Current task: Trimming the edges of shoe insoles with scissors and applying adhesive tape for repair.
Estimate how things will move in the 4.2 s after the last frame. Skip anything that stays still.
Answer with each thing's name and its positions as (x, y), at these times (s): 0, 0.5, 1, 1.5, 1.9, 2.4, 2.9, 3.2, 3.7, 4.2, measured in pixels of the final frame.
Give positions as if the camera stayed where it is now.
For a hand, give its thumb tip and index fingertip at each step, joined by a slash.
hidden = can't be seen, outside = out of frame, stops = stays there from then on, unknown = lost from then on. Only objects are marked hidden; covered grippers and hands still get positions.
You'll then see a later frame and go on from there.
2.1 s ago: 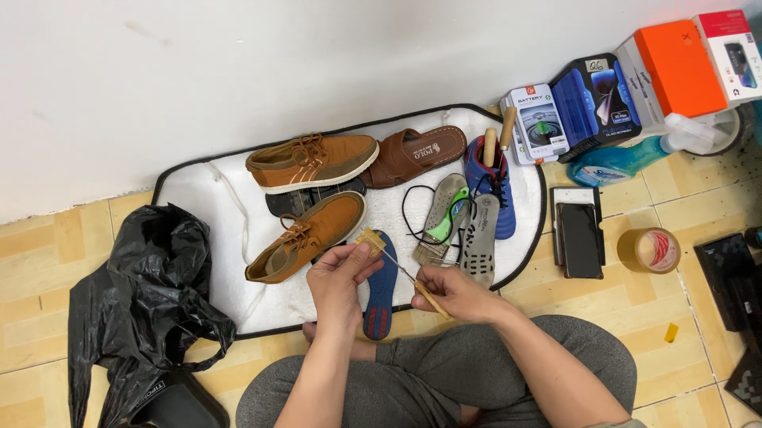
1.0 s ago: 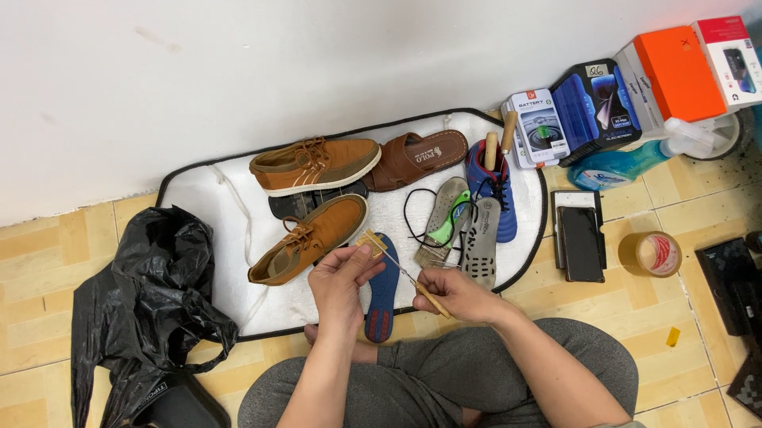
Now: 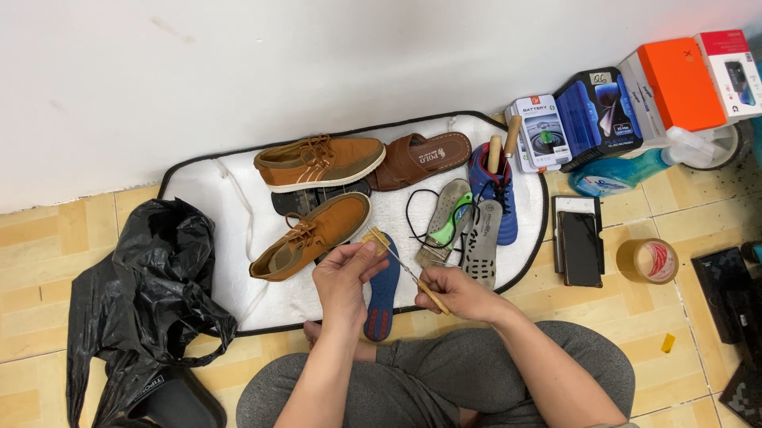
gold-handled scissors: (418, 281) (417, 281) (418, 262) (412, 262) (414, 263) (542, 213) (532, 218) (530, 231) stops
wide piece of tan tape: (374, 239) (373, 240) (351, 232) (330, 201) (331, 202) (307, 204) (323, 208) (329, 208) (333, 206) (294, 208)
narrow strip of tan tape: hidden hidden (382, 227) (370, 248) (372, 248) (356, 238) (373, 242) (377, 243) (379, 240) hidden
left hand: (371, 243)/(368, 249) (371, 245)/(367, 250) (356, 240)/(346, 238) (358, 258)/(323, 205) (354, 251)/(325, 206) (348, 242)/(303, 210) (360, 248)/(318, 213) (355, 246)/(312, 213) (354, 242)/(312, 211) (333, 236)/(291, 213)
right hand: (413, 303)/(427, 302) (412, 303)/(427, 302) (425, 280)/(437, 277) (432, 273)/(444, 269) (434, 273)/(444, 267) (532, 228)/(540, 238) (522, 234)/(521, 238) (473, 228)/(470, 230) (410, 232)/(407, 233) (372, 286)/(405, 245)

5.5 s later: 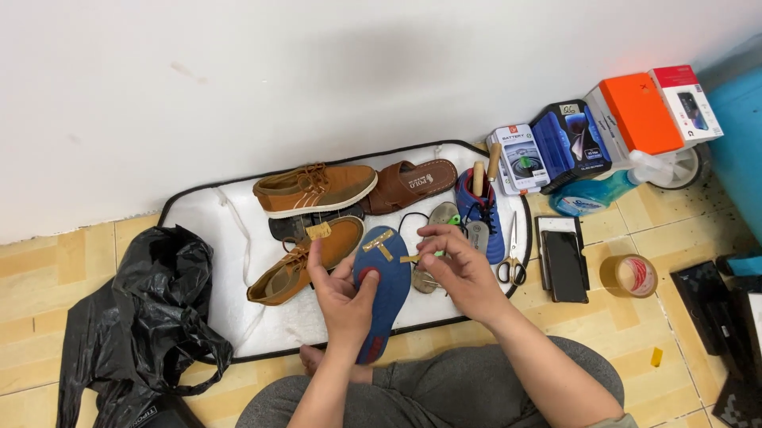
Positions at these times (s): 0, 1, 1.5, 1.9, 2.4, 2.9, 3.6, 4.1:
blue insole with red pads: (383, 288) (394, 280) (403, 283) (408, 281) (405, 279) stops
wide piece of tan tape: (318, 231) (334, 228) (351, 235) (358, 239) (363, 241) stops
narrow strip of tan tape: (408, 259) (406, 272) (402, 272) (402, 269) (398, 275) stops
left hand: (376, 275)/(315, 238) (376, 271)/(334, 239) (384, 280)/(350, 244) (387, 282)/(355, 249) (385, 282)/(363, 247) (389, 280)/(365, 249) (395, 282)/(360, 253) (394, 281)/(360, 254)
right hand: (424, 258)/(419, 257) (422, 274)/(416, 277) (417, 277)/(412, 281) (415, 277)/(410, 280) (413, 280)/(407, 286) (413, 283)/(405, 284) stops

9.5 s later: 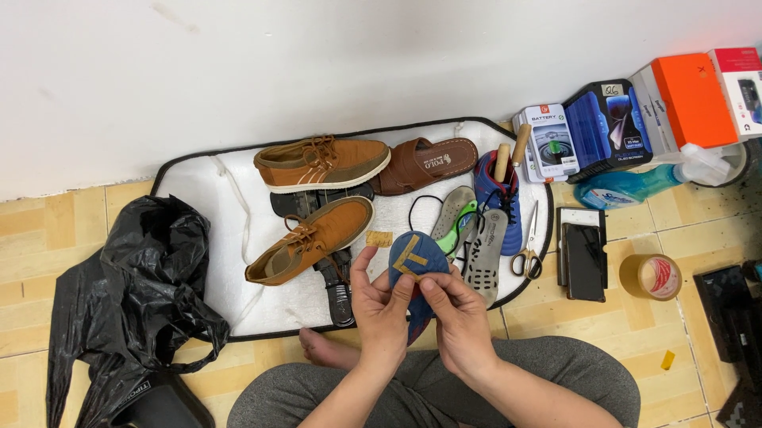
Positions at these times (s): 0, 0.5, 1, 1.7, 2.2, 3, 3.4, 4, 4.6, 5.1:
blue insole with red pads: (418, 283) (416, 282) (417, 283) (416, 284) (415, 284) (412, 286) (410, 287) (407, 287) (405, 284) (398, 276)
wide piece of tan tape: (379, 239) (377, 238) (378, 239) (378, 239) (376, 240) (375, 240) (371, 238) (365, 240) (357, 237) (346, 232)
narrow strip of tan tape: (406, 271) (405, 271) (405, 270) (404, 270) (403, 271) (407, 276) (404, 274) (398, 270) (393, 265) (383, 259)
left hand: (409, 281)/(374, 247) (407, 280)/(374, 248) (407, 280)/(374, 247) (405, 279)/(374, 247) (403, 278)/(372, 248) (393, 273)/(372, 247) (387, 269)/(370, 246) (381, 266)/(365, 248) (375, 261)/(358, 243) (366, 256)/(347, 239)
right hand: (425, 287)/(416, 288) (425, 287)/(415, 287) (424, 287)/(415, 288) (422, 288)/(413, 288) (421, 287)/(412, 288) (420, 289)/(409, 288) (432, 279)/(409, 283) (428, 276)/(405, 279) (429, 275)/(409, 283) (418, 284)/(416, 258)

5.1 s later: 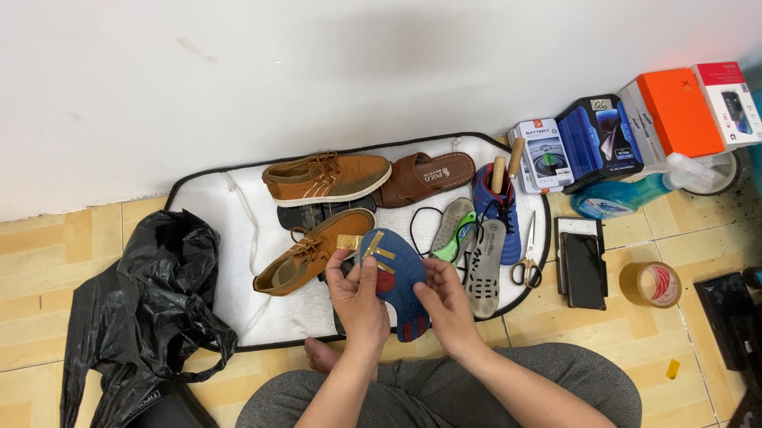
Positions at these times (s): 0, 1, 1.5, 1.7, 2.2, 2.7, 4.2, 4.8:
blue insole with red pads: (399, 283) (398, 281) (397, 282) (392, 282) (397, 281) (395, 282) (412, 297) (404, 304)
wide piece of tan tape: (348, 241) (337, 235) (335, 234) (331, 232) (335, 228) (329, 227) (476, 229) (446, 252)
left hand: (367, 263)/(350, 248) (393, 274)/(341, 244) (377, 266)/(338, 240) (354, 259)/(333, 239) (332, 264)/(333, 236) (355, 258)/(329, 236) (386, 254)/(385, 244) (402, 254)/(407, 247)
right hand: (418, 290)/(415, 266) (411, 301)/(405, 286) (409, 302)/(404, 289) (408, 303)/(404, 293) (411, 297)/(404, 282) (409, 299)/(399, 283) (489, 236)/(482, 245) (473, 242)/(455, 258)

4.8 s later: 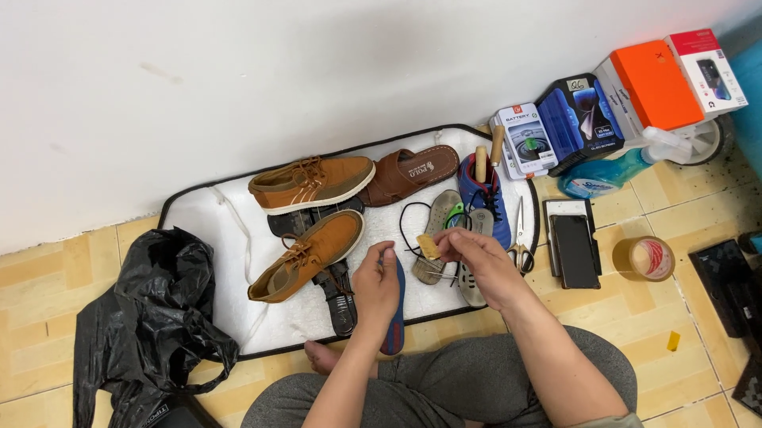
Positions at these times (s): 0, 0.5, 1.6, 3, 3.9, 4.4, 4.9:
gold-handled scissors: (519, 240) (519, 240) (524, 241) (400, 297) stops
wide piece of tan tape: (429, 246) (416, 266) (385, 260) (373, 259) stops
left hand: (388, 252)/(393, 245) (411, 270)/(412, 269) (375, 260)/(382, 265) (373, 263)/(372, 264) stops
right hand: (454, 234)/(439, 251) (437, 242)/(427, 268) (524, 256)/(530, 261) (409, 313)/(414, 307) (409, 313)/(423, 309) stops

